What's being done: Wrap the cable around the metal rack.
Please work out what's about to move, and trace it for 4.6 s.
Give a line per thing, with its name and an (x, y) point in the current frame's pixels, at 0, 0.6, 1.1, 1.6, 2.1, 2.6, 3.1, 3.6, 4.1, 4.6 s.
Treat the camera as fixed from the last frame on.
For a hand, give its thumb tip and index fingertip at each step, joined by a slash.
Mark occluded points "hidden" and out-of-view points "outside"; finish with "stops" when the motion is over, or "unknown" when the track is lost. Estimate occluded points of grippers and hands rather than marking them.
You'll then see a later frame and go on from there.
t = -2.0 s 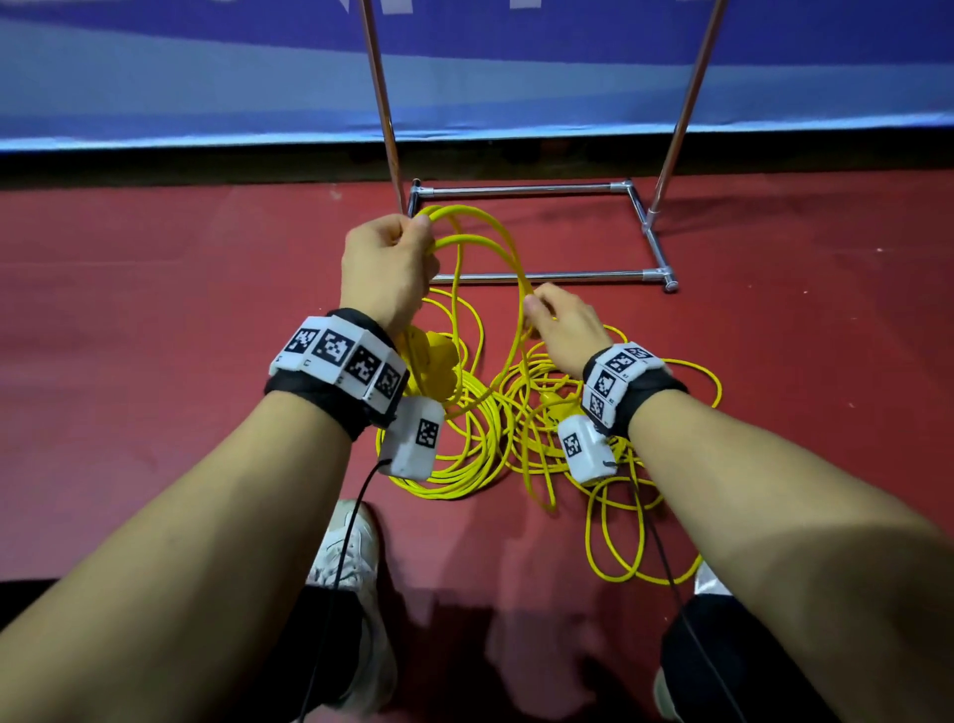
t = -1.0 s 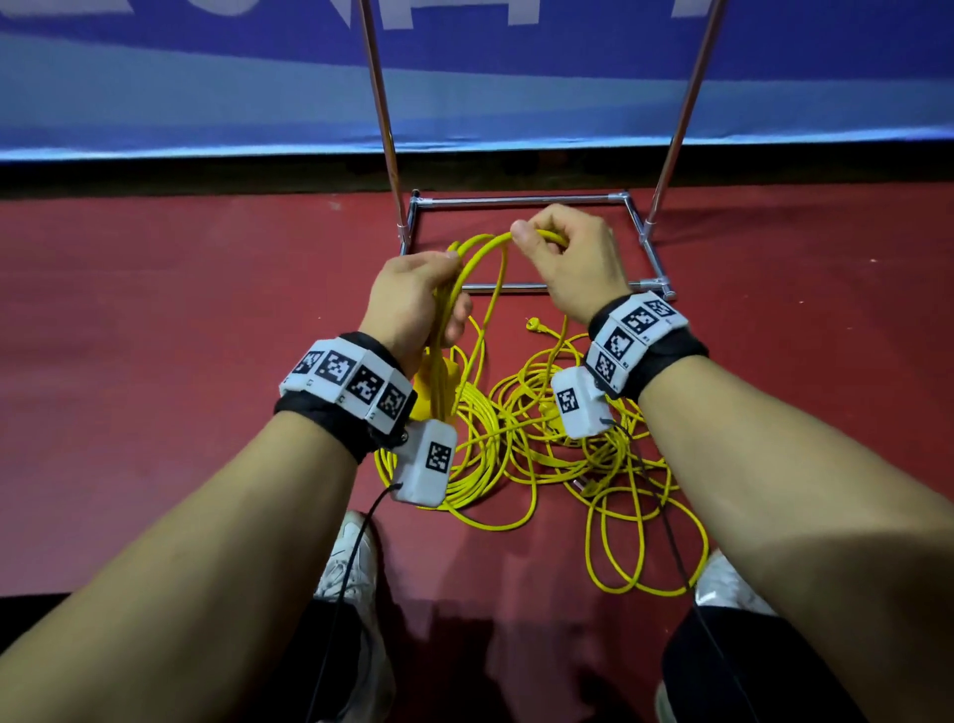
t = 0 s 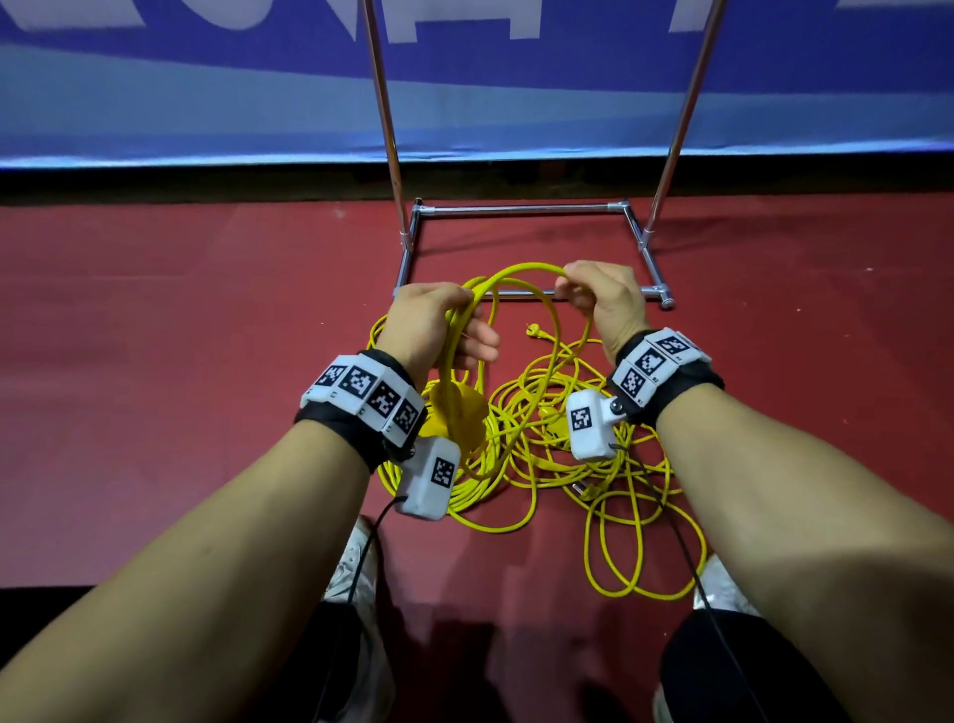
left hand: (464, 295)/(479, 315) (440, 237)/(456, 265) (447, 265)/(458, 288) (428, 243)/(443, 272) (451, 284)/(454, 318) (461, 292)/(469, 333) (451, 284)/(467, 315) (462, 310)/(471, 335) (457, 280)/(467, 305) (458, 290)/(469, 312)
right hand: (568, 268)/(556, 290) (523, 320)/(523, 357) (589, 193)/(617, 261) (518, 284)/(529, 328) (469, 313)/(474, 334) (466, 308)/(491, 306) (476, 317)/(496, 332) (528, 305)/(535, 343) (510, 322)/(506, 370) (472, 252)/(505, 279)

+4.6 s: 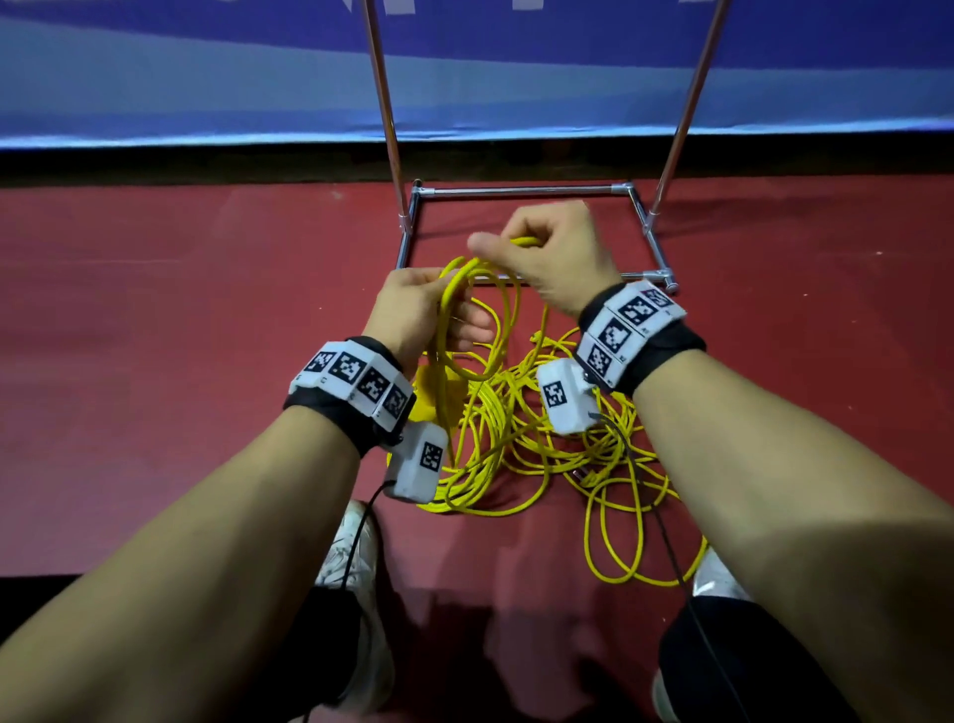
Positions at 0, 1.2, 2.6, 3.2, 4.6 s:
yellow extension cable: (477, 400) (473, 399) (488, 380) (491, 363) (500, 271)
left hand: (456, 272)/(468, 296) (463, 276)/(475, 296) (461, 249)/(460, 274) (473, 187)/(471, 224) (488, 52)/(483, 91)
right hand: (471, 232)/(506, 261) (466, 267)/(493, 264) (522, 287)/(516, 327) (511, 173)/(521, 213) (554, 64)/(576, 94)

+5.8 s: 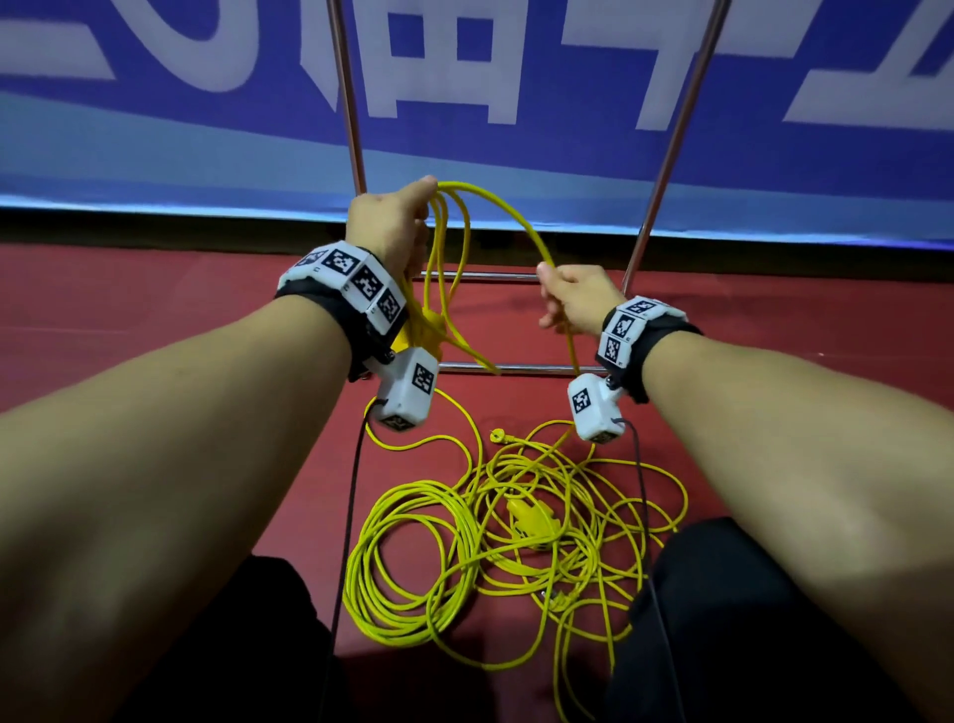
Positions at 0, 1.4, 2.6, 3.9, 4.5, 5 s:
left hand: (428, 181)/(423, 215) (457, 225)/(462, 247) (463, 232)/(458, 255) (445, 243)/(441, 260) (446, 237)/(447, 255) (420, 239)/(427, 252)
right hand: (538, 264)/(545, 295) (465, 217)/(493, 213) (466, 239)/(485, 272) (526, 272)/(540, 316) (460, 254)/(501, 280) (535, 212)/(534, 279)

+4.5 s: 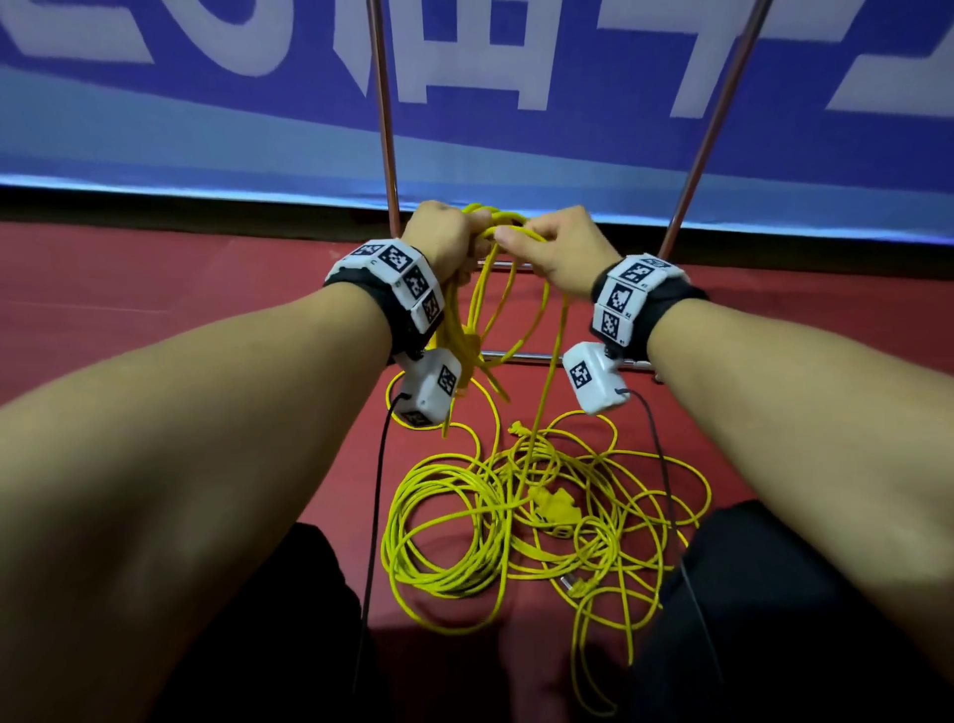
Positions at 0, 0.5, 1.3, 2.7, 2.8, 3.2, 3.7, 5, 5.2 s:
left hand: (483, 219)/(485, 237) (457, 221)/(464, 233) (475, 218)/(470, 244) (481, 213)/(478, 236) (473, 208)/(470, 232) (478, 210)/(467, 234) (477, 179)/(453, 211) (485, 206)/(478, 241) (479, 202)/(472, 230)
right hand: (496, 236)/(537, 263) (574, 195)/(570, 263) (494, 299)/(507, 327) (501, 297)/(520, 336) (512, 310)/(534, 339) (566, 216)/(593, 249) (547, 250)/(574, 297) (496, 224)/(503, 202) (482, 215)/(522, 225)

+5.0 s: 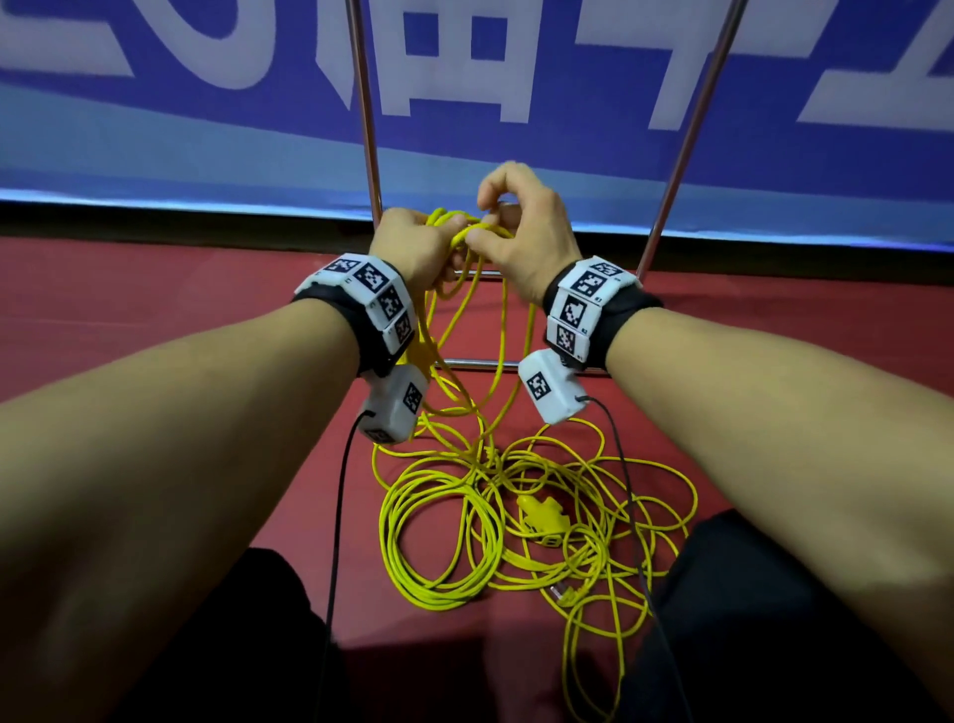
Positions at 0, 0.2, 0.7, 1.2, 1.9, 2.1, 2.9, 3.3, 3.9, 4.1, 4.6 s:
left hand: (465, 218)/(459, 252) (459, 214)/(453, 242) (438, 209)/(440, 235) (468, 235)/(461, 256) (471, 260)/(472, 275) (465, 243)/(462, 257) (477, 242)/(469, 270) (457, 238)/(461, 253) (472, 258)/(483, 278) (478, 255)/(483, 276) (465, 262)/(481, 270)
right hand: (476, 236)/(482, 215) (462, 227)/(503, 237) (525, 241)/(531, 252) (470, 247)/(486, 259) (476, 250)/(499, 262) (484, 243)/(500, 263) (480, 239)/(497, 254) (518, 251)/(527, 304) (472, 248)/(502, 259) (480, 244)/(507, 265) (531, 234)/(532, 274)

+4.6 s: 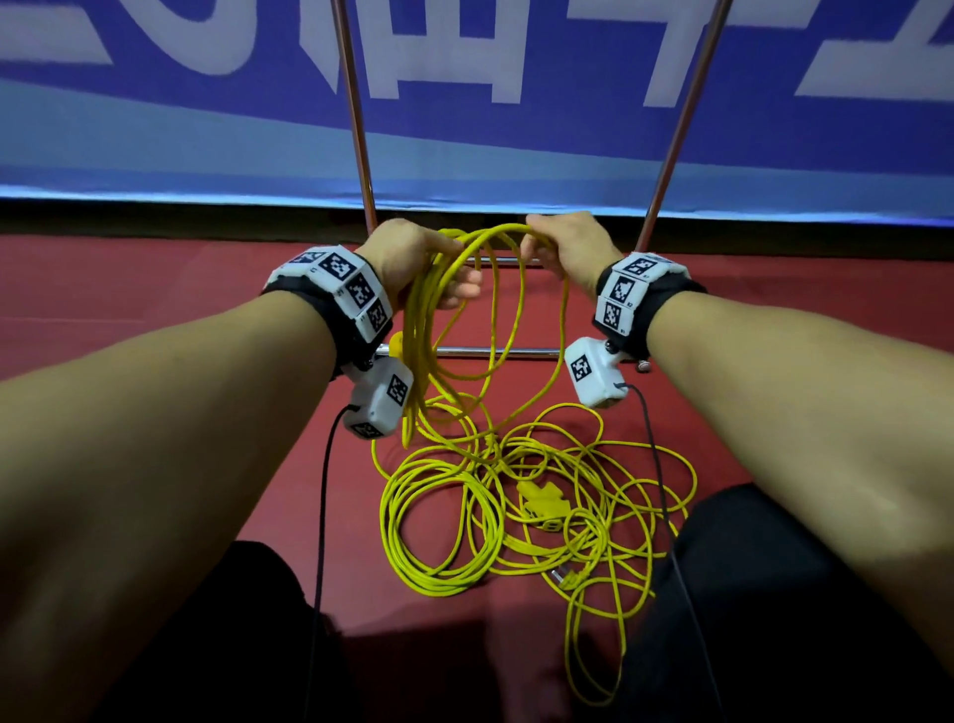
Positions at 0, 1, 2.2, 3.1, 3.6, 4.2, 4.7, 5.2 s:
left hand: (457, 245)/(473, 254) (453, 244)/(459, 265) (428, 219)/(430, 234) (442, 215)/(439, 236) (435, 214)/(436, 222) (434, 223)/(429, 251) (456, 223)/(453, 233) (424, 224)/(423, 234)
right hand: (524, 215)/(525, 256) (527, 220)/(543, 270) (525, 261)/(536, 291) (522, 237)/(539, 292) (525, 218)/(537, 234) (441, 227)/(454, 217) (450, 220)/(493, 228) (529, 207)/(518, 258)

